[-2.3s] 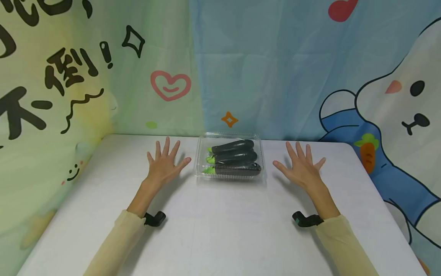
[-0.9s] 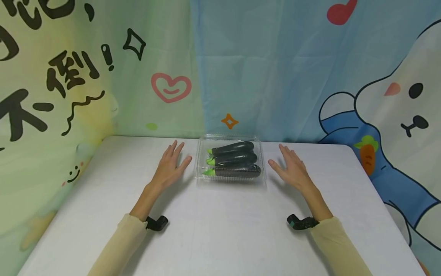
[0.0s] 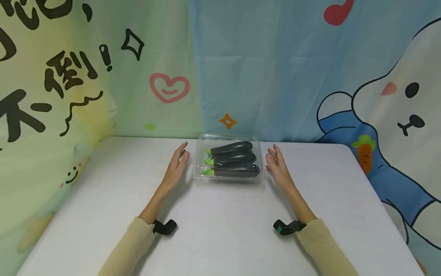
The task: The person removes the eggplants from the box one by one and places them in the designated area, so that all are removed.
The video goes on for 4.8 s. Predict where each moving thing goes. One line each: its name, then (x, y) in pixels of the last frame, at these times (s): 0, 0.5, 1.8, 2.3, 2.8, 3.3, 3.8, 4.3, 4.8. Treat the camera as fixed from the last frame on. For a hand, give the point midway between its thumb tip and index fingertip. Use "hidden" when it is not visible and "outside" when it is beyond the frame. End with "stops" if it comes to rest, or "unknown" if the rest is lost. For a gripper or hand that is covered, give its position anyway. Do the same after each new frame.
left hand: (193, 147) (195, 152) (206, 159) (206, 162) stops
right hand: (275, 149) (270, 154) (262, 165) stops

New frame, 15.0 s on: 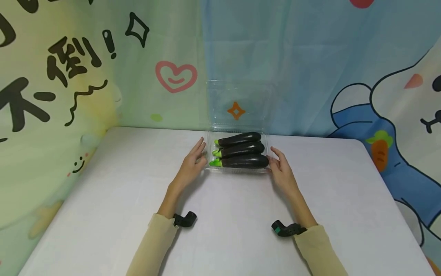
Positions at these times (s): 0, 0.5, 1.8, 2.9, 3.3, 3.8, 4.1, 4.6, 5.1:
right hand: (275, 153) (274, 151) (274, 147) (269, 146) (255, 150) (240, 157) (233, 159) (232, 163) (233, 163)

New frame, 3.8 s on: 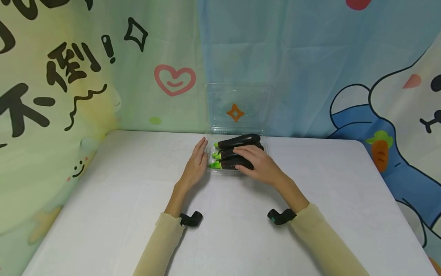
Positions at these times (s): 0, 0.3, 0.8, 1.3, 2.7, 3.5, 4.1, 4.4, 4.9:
dark purple eggplant with green stem: (239, 163) (239, 163) (239, 164) (238, 165) (238, 164) (238, 163) (237, 157) (237, 154) (239, 151)
right hand: (240, 159) (233, 161) (232, 165) (233, 165) (231, 165) (236, 163) (237, 155) (237, 153) (242, 150)

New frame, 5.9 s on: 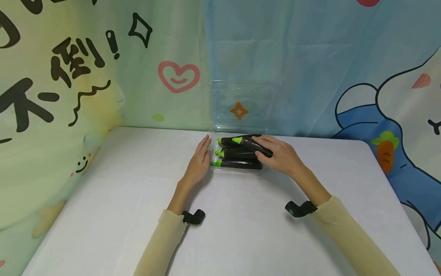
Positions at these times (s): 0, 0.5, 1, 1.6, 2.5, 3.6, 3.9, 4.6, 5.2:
dark purple eggplant with green stem: (254, 146) (266, 142) (279, 143) (293, 144) (296, 144) (291, 144) (288, 146) stops
right hand: (259, 146) (271, 142) (283, 143) (298, 145) (301, 145) (297, 145) (294, 146) stops

